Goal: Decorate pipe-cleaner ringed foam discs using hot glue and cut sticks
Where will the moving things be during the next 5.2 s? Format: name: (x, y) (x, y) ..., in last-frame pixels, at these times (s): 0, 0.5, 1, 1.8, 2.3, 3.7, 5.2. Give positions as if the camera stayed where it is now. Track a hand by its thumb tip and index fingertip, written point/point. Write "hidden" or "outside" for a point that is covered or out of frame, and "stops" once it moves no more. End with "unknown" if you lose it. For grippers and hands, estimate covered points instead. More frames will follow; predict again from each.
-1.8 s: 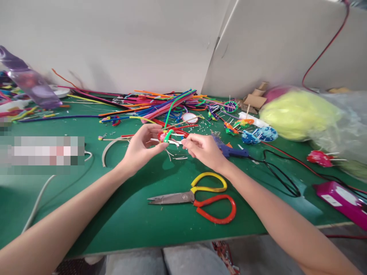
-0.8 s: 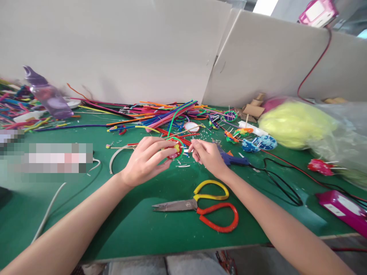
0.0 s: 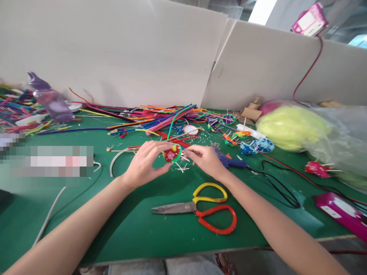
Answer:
red foam disc with green pipe-cleaner ring: (173, 153) (174, 154) (175, 154) (178, 156) (178, 156) (178, 159) (171, 151)
blue hot glue gun: (227, 160) (227, 160) (224, 158) (231, 158) (227, 161) (217, 157) (222, 165)
left hand: (169, 163)/(175, 148) (171, 152)/(171, 148) (169, 151)/(168, 155) (170, 156)/(166, 153) (170, 157)/(167, 154) (170, 159)/(167, 156) (164, 149)/(170, 149)
right hand: (185, 151)/(181, 155) (227, 152)/(219, 147) (229, 164)/(223, 157) (240, 170)/(224, 168) (237, 171)/(224, 170) (226, 165)/(218, 155) (187, 170)/(185, 173)

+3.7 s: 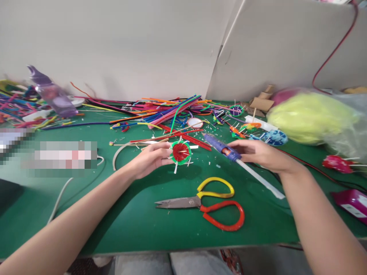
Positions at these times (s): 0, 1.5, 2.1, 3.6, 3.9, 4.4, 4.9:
red foam disc with green pipe-cleaner ring: (181, 152) (173, 144) (175, 145) (181, 153) stops
blue hot glue gun: (224, 149) (235, 159) stops
long white ribbon strip: (139, 143) (132, 145) (134, 146) (139, 143) stops
short white cut stick: (191, 163) hidden (187, 152) stops
left hand: (171, 152)/(169, 149) (166, 142)/(171, 142) (167, 143)/(171, 144) (178, 154)/(180, 148) stops
right hand: (233, 158)/(224, 148) (191, 163)/(188, 167) (193, 159)/(192, 160) (190, 152)/(193, 157) stops

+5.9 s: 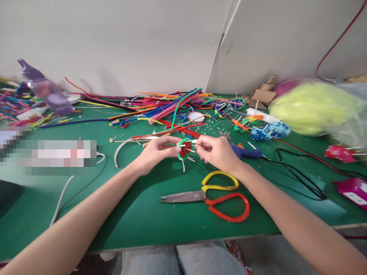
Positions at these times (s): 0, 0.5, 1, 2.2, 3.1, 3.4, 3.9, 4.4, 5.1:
red foam disc with green pipe-cleaner ring: (185, 148) (185, 149) (185, 148) (185, 148) (183, 143) (184, 144) (188, 146) (187, 148) (189, 155)
left hand: (182, 149)/(184, 142) (182, 150)/(183, 142) (182, 150)/(183, 141) (183, 150)/(184, 142) (176, 143)/(179, 138) (178, 148)/(181, 138) (177, 146)/(185, 139) (182, 151)/(183, 144) (184, 152)/(185, 148)

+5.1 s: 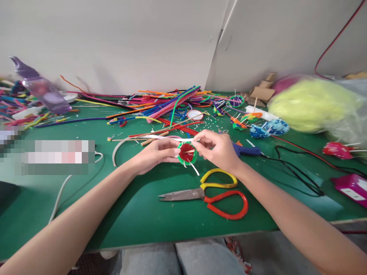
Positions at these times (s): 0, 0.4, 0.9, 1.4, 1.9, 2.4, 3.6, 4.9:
red foam disc with green pipe-cleaner ring: (187, 153) (187, 154) (188, 162) (185, 151) (186, 153) (186, 153) (186, 153) (185, 149)
left hand: (182, 150)/(183, 147) (180, 150)/(181, 148) (184, 156)/(184, 155) (179, 149)/(182, 145) (180, 151)/(182, 148) (180, 150)/(182, 147) (181, 150)/(182, 147) (180, 154)/(183, 142)
right hand: (194, 144)/(194, 146) (194, 145)/(192, 140) (192, 146)/(191, 149) (193, 142)/(195, 142) (194, 142)/(197, 146) (194, 143)/(196, 146) (195, 140)/(196, 145) (204, 127)/(200, 131)

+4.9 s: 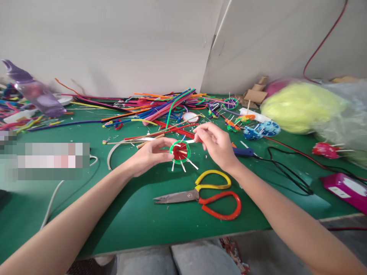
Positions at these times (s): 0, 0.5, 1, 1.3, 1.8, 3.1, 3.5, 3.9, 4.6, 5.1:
red foam disc with green pipe-cleaner ring: (180, 152) (179, 150) (178, 148) (178, 149) (180, 150) (181, 151) (181, 152) (174, 139) stops
blue hot glue gun: (239, 152) (239, 152) (239, 152) (225, 149) (240, 135) (228, 150) (228, 148) (226, 144) (235, 151) (235, 151)
long white ribbon strip: (138, 139) (134, 140) (132, 140) (134, 139) (135, 139) (136, 139) (136, 139) (132, 141) (128, 143) (129, 142)
left hand: (175, 157)/(178, 145) (174, 155)/(176, 144) (172, 155)/(176, 143) (174, 155)/(177, 144) (175, 157)/(177, 145) (176, 158)/(179, 146) (176, 159)/(179, 148) (168, 145)/(169, 137) (166, 141)/(168, 136) (167, 142)/(170, 135)
right hand: (198, 130)/(195, 134) (204, 125)/(200, 130) (237, 140)/(228, 139) (233, 153)/(226, 147) (252, 147)/(231, 146) (239, 161)/(225, 161) (239, 159)/(226, 159) (230, 151)/(228, 144) (185, 158)/(184, 161) (187, 157)/(185, 158)

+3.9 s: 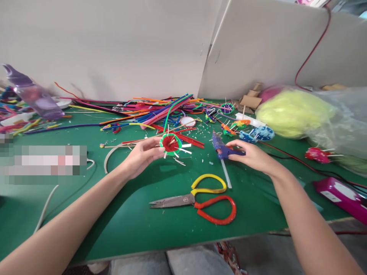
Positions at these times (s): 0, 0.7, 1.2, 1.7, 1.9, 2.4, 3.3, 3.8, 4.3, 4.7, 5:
red foam disc with green pipe-cleaner ring: (170, 144) (167, 142) (168, 143) (170, 144) (173, 148) (175, 153) (176, 153) (176, 154) (177, 155) stops
blue hot glue gun: (222, 149) (229, 157) stops
short white cut stick: (180, 162) (180, 162) (179, 162) (187, 151) (188, 145) (186, 146) (186, 146) (181, 146) hidden hidden hidden
left hand: (165, 150)/(166, 141) (162, 146)/(165, 140) (164, 147)/(167, 140) (165, 148)/(167, 140) (169, 153)/(171, 146) (172, 159)/(173, 151) (172, 159)/(174, 151) (173, 160)/(175, 151) (173, 162)/(175, 152) stops
right hand: (226, 155)/(224, 148) (182, 162)/(181, 165) (184, 161)/(181, 163) (188, 152)/(189, 155) (190, 143)/(192, 148) (190, 146)/(192, 148) (192, 147)/(193, 149) (184, 146)/(184, 150) (186, 149)/(189, 152) stops

